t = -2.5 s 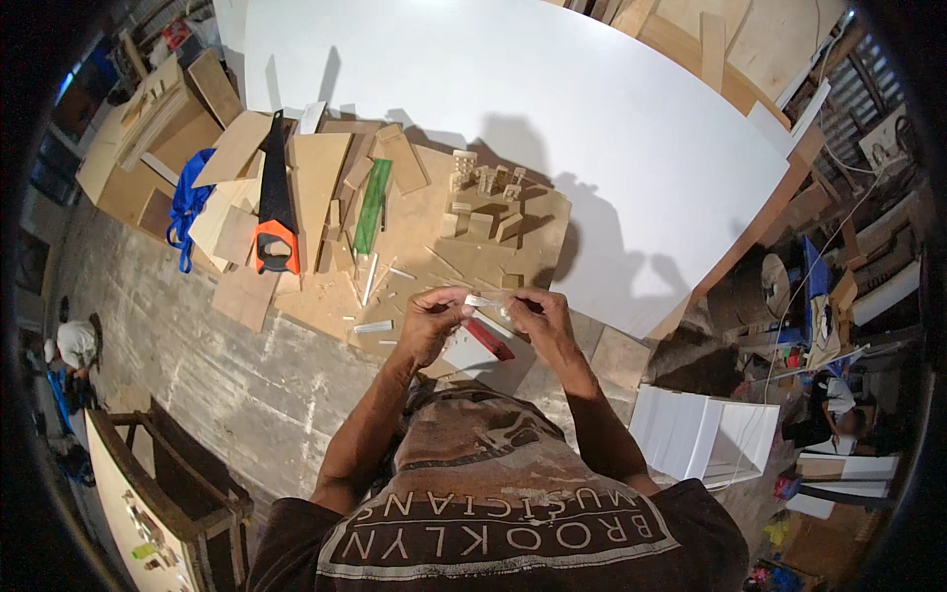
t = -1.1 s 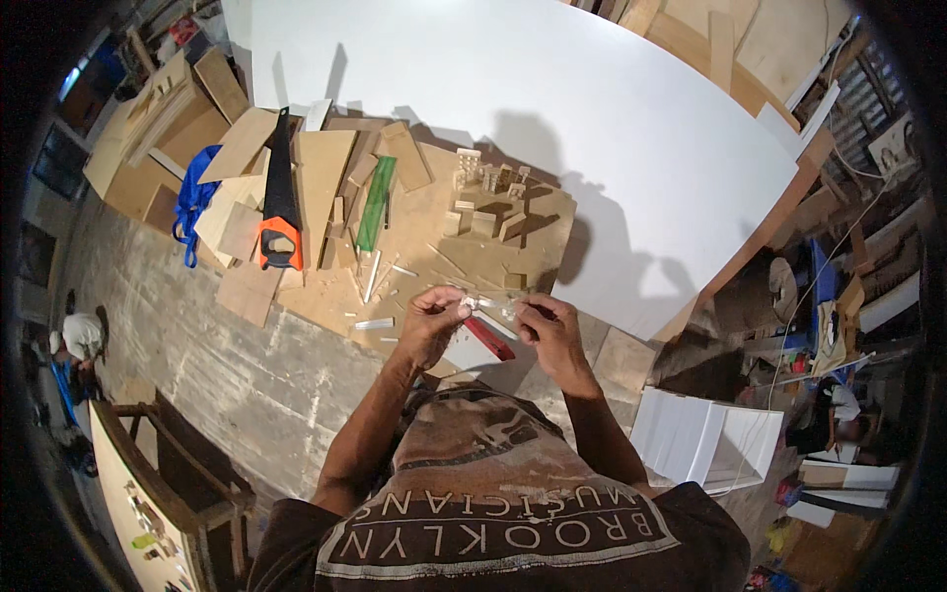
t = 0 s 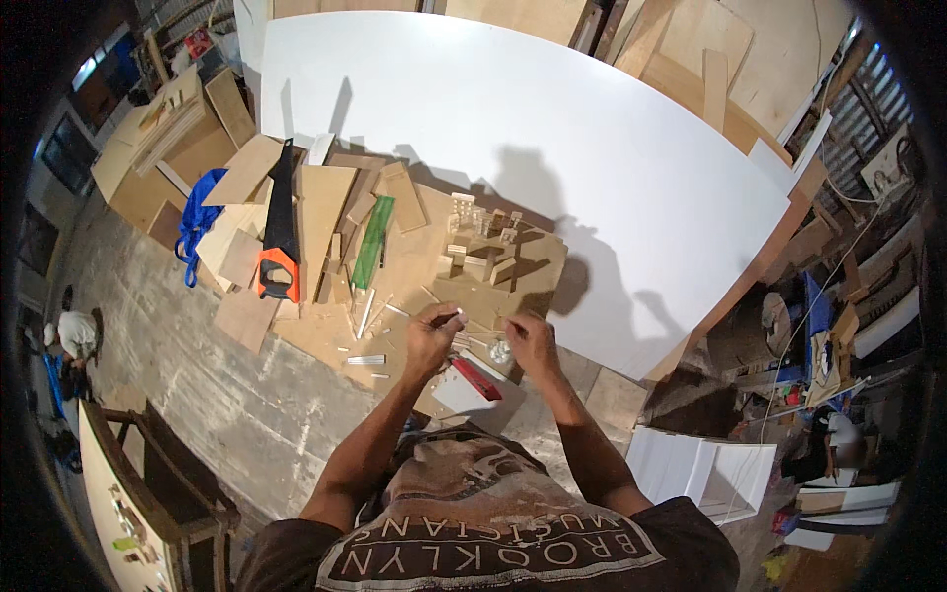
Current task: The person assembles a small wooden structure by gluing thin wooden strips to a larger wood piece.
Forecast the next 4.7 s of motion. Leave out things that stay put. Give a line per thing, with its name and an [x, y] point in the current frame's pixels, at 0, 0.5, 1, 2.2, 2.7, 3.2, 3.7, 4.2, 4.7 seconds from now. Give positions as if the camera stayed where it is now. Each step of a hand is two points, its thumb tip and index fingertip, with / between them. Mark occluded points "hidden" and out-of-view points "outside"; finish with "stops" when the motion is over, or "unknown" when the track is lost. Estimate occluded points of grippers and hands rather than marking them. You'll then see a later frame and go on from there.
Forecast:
thin glue applicator stick: [505, 320] [558, 335] [571, 279] [496, 219] [490, 221] [495, 223] [488, 220] [499, 220] [499, 220]
short thin wooden strip: [460, 312] [463, 307] [466, 251] hidden hidden hidden hidden hidden hidden
left hand: [463, 319]/[459, 310] [467, 311]/[463, 302] [472, 248]/[467, 246] [495, 233]/[489, 243] [475, 239]/[468, 249] [485, 240]/[475, 248] [471, 254]/[467, 253] [476, 242]/[479, 244] [473, 241]/[481, 246]
right hand: [510, 328]/[510, 322] [551, 335]/[549, 331] [559, 277]/[556, 273] [493, 218]/[487, 211] [483, 221]/[477, 219] [488, 221]/[485, 221] [476, 221]/[473, 222] [491, 221]/[487, 222] [491, 222]/[485, 221]

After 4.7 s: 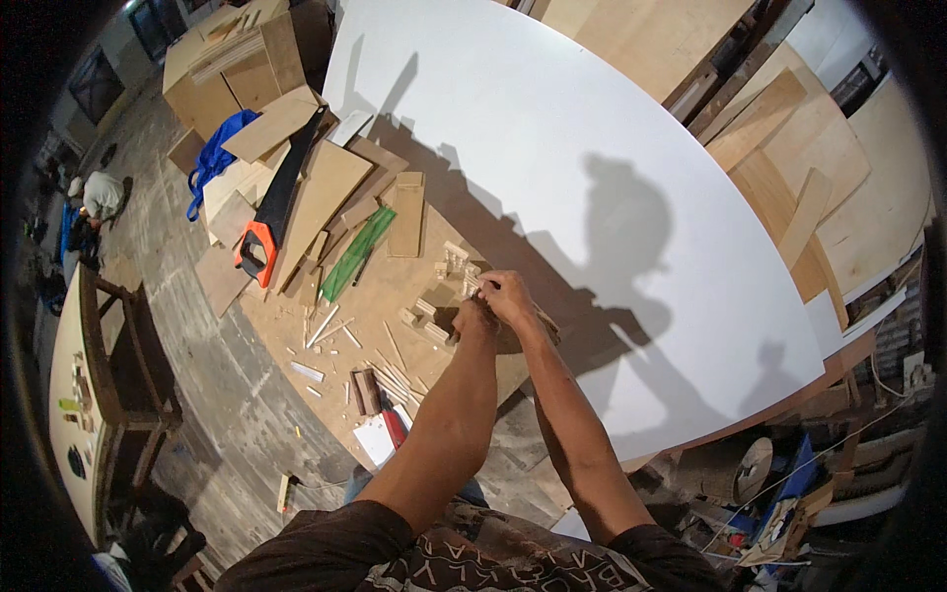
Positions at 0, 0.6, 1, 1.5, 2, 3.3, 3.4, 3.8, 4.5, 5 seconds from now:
thin glue applicator stick: [493, 283] [493, 283] [489, 282] [494, 282] [491, 281] hidden hidden hidden hidden [538, 274]
left hand: [464, 288]/[474, 294] [470, 292]/[477, 290] [472, 287]/[474, 289] [483, 287]/[478, 290] [487, 283]/[478, 284] [474, 297]/[470, 294] [474, 297]/[469, 294] [475, 290]/[466, 291] [484, 294]/[472, 295] [505, 311]/[504, 300]
right hand: [483, 283]/[478, 278] [484, 282]/[480, 277] [482, 280]/[477, 278] [487, 281]/[484, 281] [486, 281]/[482, 280] [486, 279]/[480, 272] [486, 280]/[479, 271] [480, 279]/[477, 273] [485, 281]/[482, 274] [525, 269]/[522, 262]

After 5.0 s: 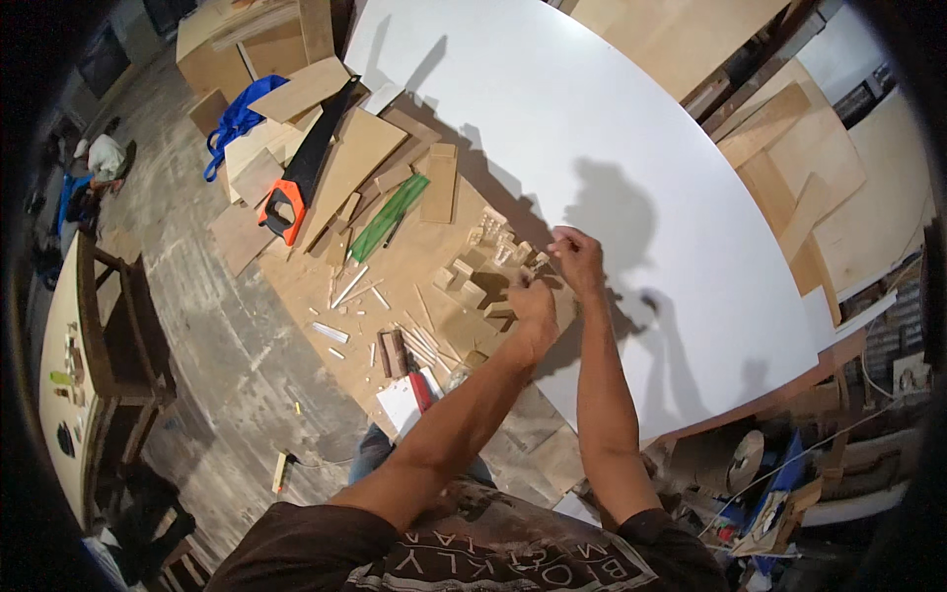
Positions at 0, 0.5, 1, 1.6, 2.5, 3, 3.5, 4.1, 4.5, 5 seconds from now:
thin glue applicator stick: [568, 243] [550, 380] [440, 407] [451, 434] [437, 420] [433, 423] [445, 427] [443, 432] [400, 391] [378, 365]
left hand: [538, 276]/[535, 266] [385, 398]/[387, 394] [314, 336]/[312, 330] [322, 310]/[324, 311] [308, 353]/[308, 349] [341, 360]/[345, 353] [325, 328]/[323, 323] [342, 319]/[339, 315] [340, 332]/[342, 331] [345, 359]/[350, 353]
right hand: [557, 237]/[554, 231] [542, 372]/[541, 365] [430, 400]/[434, 392] [440, 428]/[444, 422] [426, 417]/[430, 410] [421, 420]/[426, 413] [433, 422]/[438, 415] [432, 427]/[437, 420] [403, 394]/[401, 392] [362, 359]/[358, 352]

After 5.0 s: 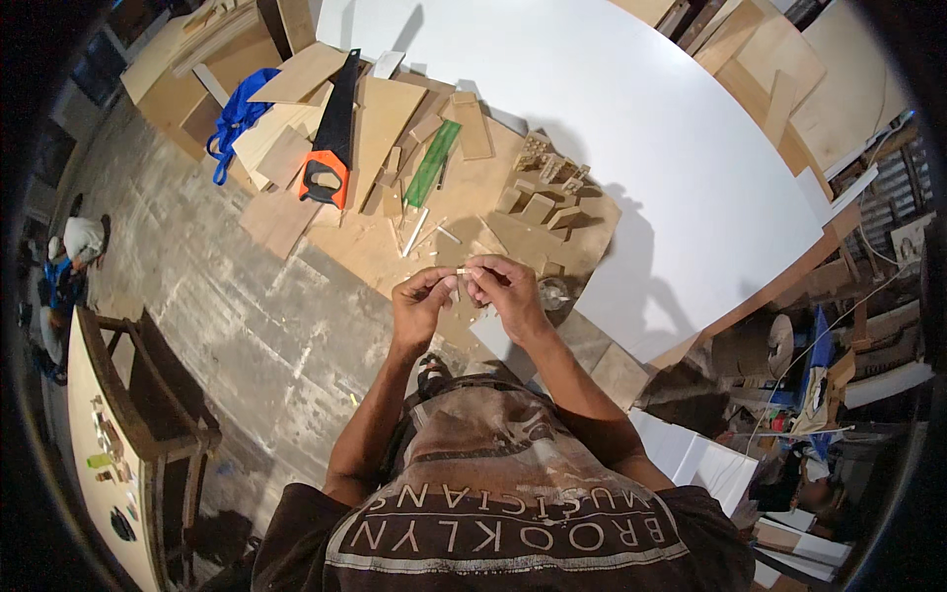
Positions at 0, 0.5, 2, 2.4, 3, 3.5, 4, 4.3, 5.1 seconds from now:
thin glue applicator stick: [493, 274] [484, 305] [521, 344] [527, 349] [548, 349] [580, 353] [553, 333] [497, 330] hidden
tiny wooden offcut: [460, 271] [460, 305] hidden hidden hidden hidden hidden hidden hidden
left hand: [451, 282]/[455, 276] [455, 306]/[458, 309] [415, 280]/[411, 273] [404, 275]/[407, 270] [483, 196]/[484, 191] [508, 173]/[506, 173] [403, 231]/[402, 230] [391, 249]/[387, 242] [394, 335]/[394, 327]
right hand: [475, 272]/[468, 268] [473, 309]/[472, 298] [510, 347]/[513, 341] [517, 350]/[520, 343] [538, 353]/[539, 348] [576, 349]/[574, 349] [545, 334]/[545, 330] [493, 332]/[493, 324] [451, 315]/[452, 304]

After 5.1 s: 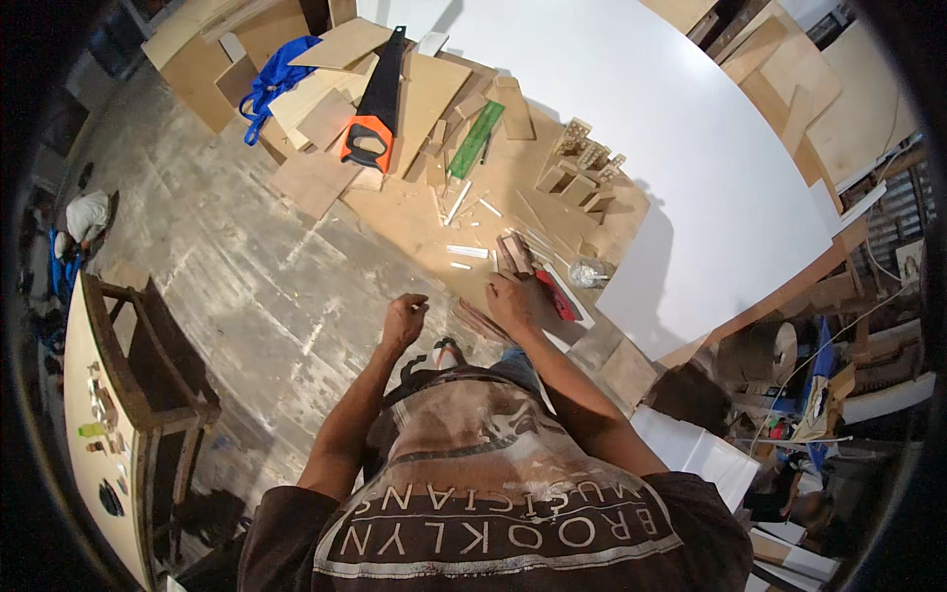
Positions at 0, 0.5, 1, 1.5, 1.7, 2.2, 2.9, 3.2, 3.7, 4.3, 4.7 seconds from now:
thin glue applicator stick: hidden hidden hidden hidden hidden [534, 230] [596, 251] [603, 241] [615, 258] [595, 270] [613, 241]
short thin wooden strip: hidden hidden hidden hidden [483, 224] [516, 223] [577, 245] [582, 236] [569, 234] [558, 226] [575, 220]
left hand: [425, 306]/[425, 298] [420, 314]/[419, 309] [411, 314]/[411, 310] [399, 329]/[397, 325] [397, 332]/[396, 328] [495, 241]/[496, 241] [570, 244]/[572, 248] [574, 235]/[578, 240] [570, 235]/[571, 233] [555, 230]/[556, 224] [570, 224]/[573, 217]
right hand: [487, 287]/[488, 277] [474, 274]/[475, 271] [508, 249]/[505, 244] [477, 226]/[476, 221] [480, 223]/[480, 221] [521, 227]/[518, 235] [583, 249]/[581, 255] [590, 239]/[587, 242] [608, 259]/[609, 256] [604, 275]/[605, 273] [623, 248]/[620, 243]

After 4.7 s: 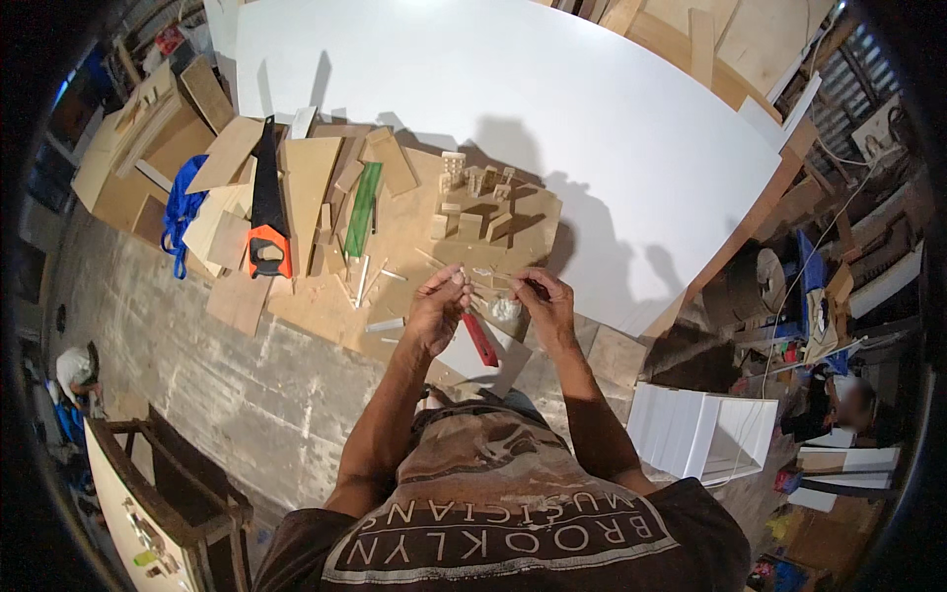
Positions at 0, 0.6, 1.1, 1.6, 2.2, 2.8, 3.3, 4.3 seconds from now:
thin glue applicator stick: [506, 278] [490, 273] [489, 271] [483, 276] [477, 273] [476, 276] [470, 276] [466, 274]
short thin wooden strip: [462, 271] [461, 269] [460, 267] [455, 265] [453, 266] [451, 268] [444, 267] [443, 265]
left hand: [456, 278]/[459, 267] [452, 278]/[461, 265] [454, 276]/[463, 264] [450, 276]/[457, 263] [448, 273]/[455, 262] [447, 277]/[455, 264] [443, 277]/[451, 271] [435, 274]/[447, 268]
right hand: [518, 283]/[515, 278] [504, 283]/[503, 274] [505, 280]/[503, 273] [496, 282]/[495, 280] [498, 276]/[493, 283] [495, 281]/[492, 294] [487, 282]/[481, 288] [487, 287]/[483, 285]

